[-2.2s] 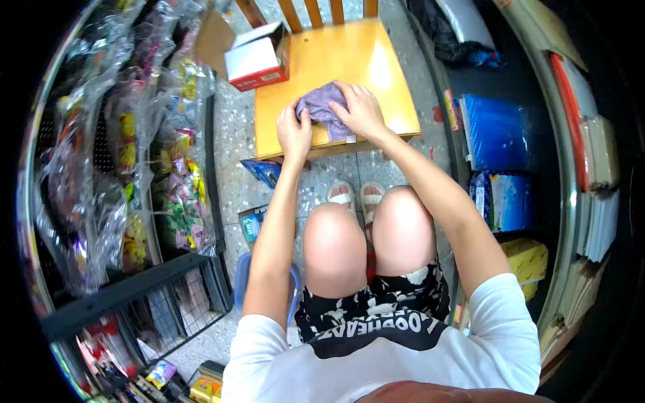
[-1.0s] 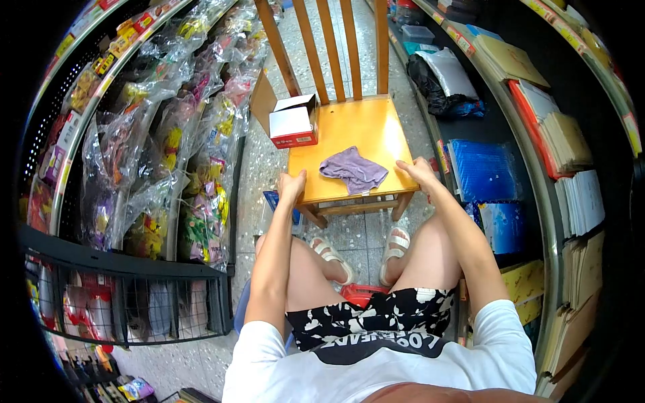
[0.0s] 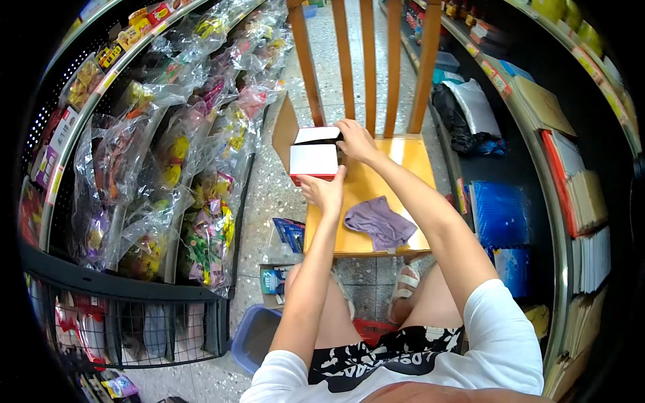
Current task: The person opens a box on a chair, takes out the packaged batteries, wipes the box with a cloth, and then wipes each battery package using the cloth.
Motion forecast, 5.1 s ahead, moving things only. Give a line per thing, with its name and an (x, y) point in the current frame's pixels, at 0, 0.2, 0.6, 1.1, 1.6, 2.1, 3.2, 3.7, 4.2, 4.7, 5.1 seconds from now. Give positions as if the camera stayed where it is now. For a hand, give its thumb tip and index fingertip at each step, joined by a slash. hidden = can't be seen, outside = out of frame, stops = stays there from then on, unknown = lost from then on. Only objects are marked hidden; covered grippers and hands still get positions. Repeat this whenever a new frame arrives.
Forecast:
red cardboard battery box: (313, 157) (316, 155) (335, 152) (332, 159) (335, 159) (329, 156) (331, 150) stops
red battery two-pack: hidden hidden hidden (315, 178) (315, 178) (315, 178) hidden hidden (309, 166) (318, 213) (321, 216)
red battery two-pack: hidden hidden hidden (307, 159) (307, 159) (307, 159) (308, 154) (335, 152) (331, 206) (334, 210) (336, 211)
left hand: (343, 169)/(295, 176) (341, 169)/(297, 171) (338, 171)/(294, 158) (287, 171)/(288, 176) (301, 180)/(308, 184) (309, 177)/(300, 173) (323, 177)/(309, 175) (322, 173)/(307, 171) (315, 171)/(304, 167) (322, 211)/(312, 206) (319, 198)/(309, 196)
right hand: (339, 143)/(336, 124) (336, 133)/(336, 133) (370, 142)/(373, 143) (388, 154)/(388, 153) (385, 162)/(378, 158) (332, 162)/(334, 153) (306, 164)/(317, 156) (334, 164)/(339, 149) (330, 219)/(333, 200) (331, 221)/(336, 206) (338, 198)/(344, 187)

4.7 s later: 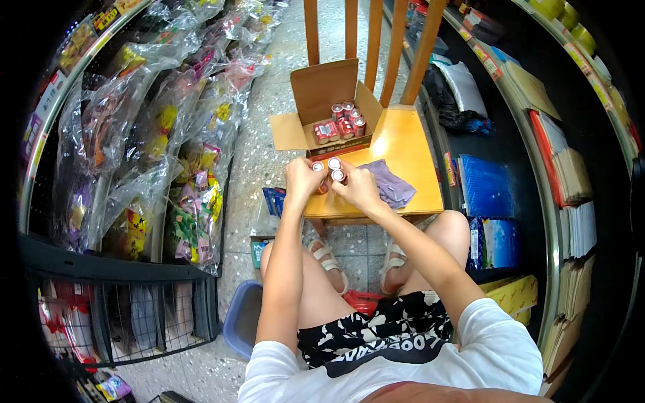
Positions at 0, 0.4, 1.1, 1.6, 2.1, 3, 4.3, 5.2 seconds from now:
red battery two-pack: (326, 132) (326, 132) (331, 128) (334, 130) (332, 124) (318, 123) (315, 123) (362, 121)
red battery two-pack: (345, 128) (345, 128) hidden hidden hidden hidden hidden (385, 92)
red battery two-pack: (342, 110) (342, 110) (340, 111) (338, 111) (335, 107) (329, 116) (327, 112) (400, 113)
left hand: (324, 171)/(313, 168) (321, 159)/(310, 157) (332, 136)/(321, 119) (334, 139)/(324, 123) (331, 138)/(322, 116) (323, 136)/(308, 115) (323, 135)/(305, 117) (371, 135)/(353, 111)
right hand: (335, 181)/(339, 167) (343, 158)/(348, 147) (345, 135)/(334, 105) (350, 140)/(327, 118) (348, 133)/(326, 113) (332, 137)/(328, 122) (328, 121)/(322, 117) (389, 104)/(393, 92)

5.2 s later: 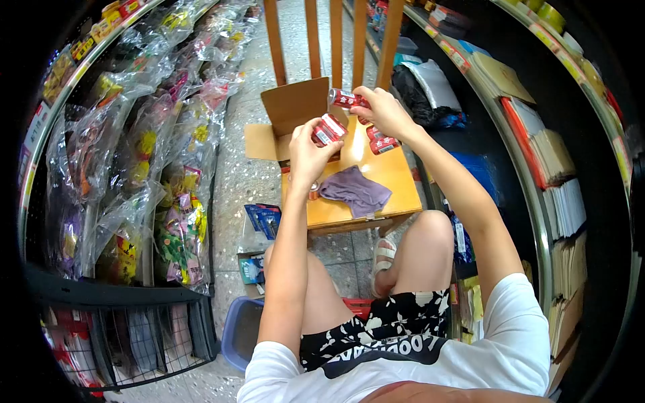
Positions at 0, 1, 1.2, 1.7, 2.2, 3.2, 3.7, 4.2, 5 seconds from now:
purple cloth: (356, 190) (356, 190) (356, 190) (356, 190) (356, 190) (339, 186) (341, 129) (289, 123) (331, 110)
red cardboard battery box: (302, 129) (302, 129) (302, 129) (302, 129) (302, 129) (297, 119) (311, 126) (320, 122) (310, 125)
red battery two-pack: (329, 130) (372, 144) (371, 145) (371, 145) (376, 143) stops
red battery two-pack: (348, 99) (373, 130) stops
red battery two-pack: (365, 118) hidden hidden (383, 127) (385, 128) stops
left hand: (338, 143)/(319, 121) (375, 158)/(362, 141) (375, 156)/(362, 142) (372, 161)/(358, 144) (347, 146)/(342, 137) (321, 130)/(319, 137) (299, 132)/(306, 132) (299, 137)/(301, 126) (298, 129)/(305, 123)
right hand: (353, 110)/(356, 98) (374, 140)/(377, 129) (374, 141)/(376, 129) (376, 137)/(384, 118) (370, 128)/(385, 117) (351, 202)/(347, 184) (355, 141)/(351, 119) (306, 132)/(292, 120) (343, 121)/(338, 103)

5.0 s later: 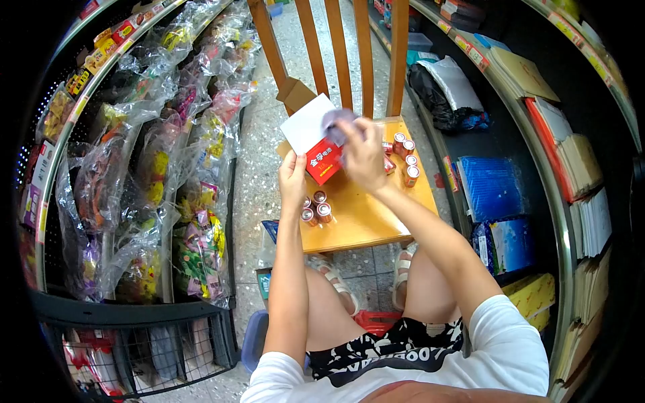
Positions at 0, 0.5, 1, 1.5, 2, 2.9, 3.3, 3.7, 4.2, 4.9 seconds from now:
purple cloth: (339, 126) (335, 139) (355, 125) (353, 139) (363, 125) (342, 134) (336, 141) (352, 129) (329, 135) (302, 150)
red cardboard battery box: (319, 144) (318, 143) (332, 132) (339, 120) (337, 125) (335, 115) (289, 117) (292, 113) (289, 131) (302, 123)
left hand: (302, 153)/(310, 145) (301, 151)/(310, 148) (323, 142)/(329, 140) (332, 139)/(334, 130) (321, 146)/(321, 143) (330, 143)/(337, 123) (305, 126)/(309, 117) (269, 134)/(277, 116) (256, 154)/(277, 129) (263, 153)/(292, 134)
right hand: (349, 142)/(342, 123) (344, 154)/(334, 140) (360, 144)/(358, 126) (344, 164)/(356, 134) (356, 142)/(366, 117) (348, 156)/(338, 140) (343, 163)/(333, 147) (356, 147)/(353, 126) (335, 157)/(328, 137) (315, 169)/(301, 156)

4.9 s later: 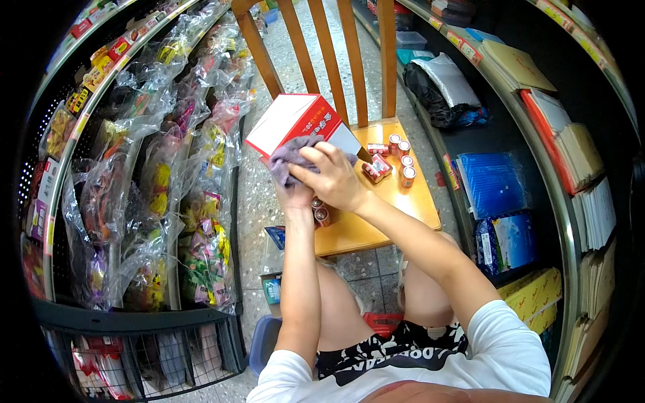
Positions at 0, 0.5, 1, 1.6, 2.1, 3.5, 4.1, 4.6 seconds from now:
purple cloth: (292, 158) (328, 107) (326, 100) (293, 138) (352, 90) (364, 168) (342, 176) (370, 135)
red cardboard battery box: (295, 131) (291, 143) (305, 156) (291, 127) (336, 149) (303, 115) (297, 119) (284, 129)
left hand: (259, 163)/(285, 143) (262, 163)/(286, 144) (269, 179)/(284, 166) (267, 159)/(284, 141) (294, 164)/(318, 160) (287, 168)/(294, 158) (283, 156)/(299, 131) (264, 160)/(276, 141)
right hand: (307, 176)/(293, 164) (335, 128)/(332, 109) (337, 119)/(330, 101) (324, 145)/(299, 135) (364, 107)/(356, 89) (359, 123)/(347, 121) (336, 139)/(329, 131) (380, 122)/(367, 116)

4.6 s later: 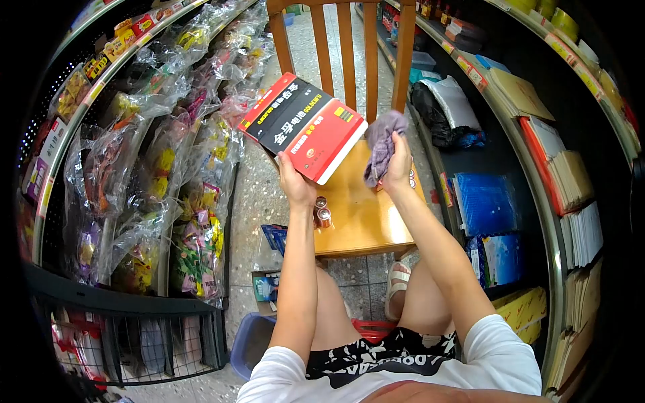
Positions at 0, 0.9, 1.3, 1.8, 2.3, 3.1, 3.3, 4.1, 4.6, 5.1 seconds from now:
purple cloth: (381, 144) (308, 147) (357, 117) (313, 168) (342, 187) (306, 162) (299, 149) (321, 131) (315, 125) (307, 164)
red cardboard battery box: (302, 127) (318, 122) (313, 135) (318, 138) (303, 136) (311, 139) (322, 145) (318, 148) (333, 152) (322, 146)
left hand: (279, 153)/(293, 137) (295, 155)/(312, 142) (294, 160)/(306, 147) (287, 160)/(307, 147) (276, 156)/(287, 145) (317, 166)/(302, 145) (323, 169)/(302, 146) (322, 172)/(305, 148) (332, 177)/(317, 150) (323, 173)/(307, 148)
right hand: (392, 133)/(379, 126) (319, 158)/(310, 144) (361, 132)/(356, 118) (323, 183)/(313, 174) (357, 190)/(344, 187) (321, 167)/(306, 159) (310, 159)/(297, 147) (331, 145)/(323, 134) (325, 140)/(314, 127) (322, 171)/(311, 167)

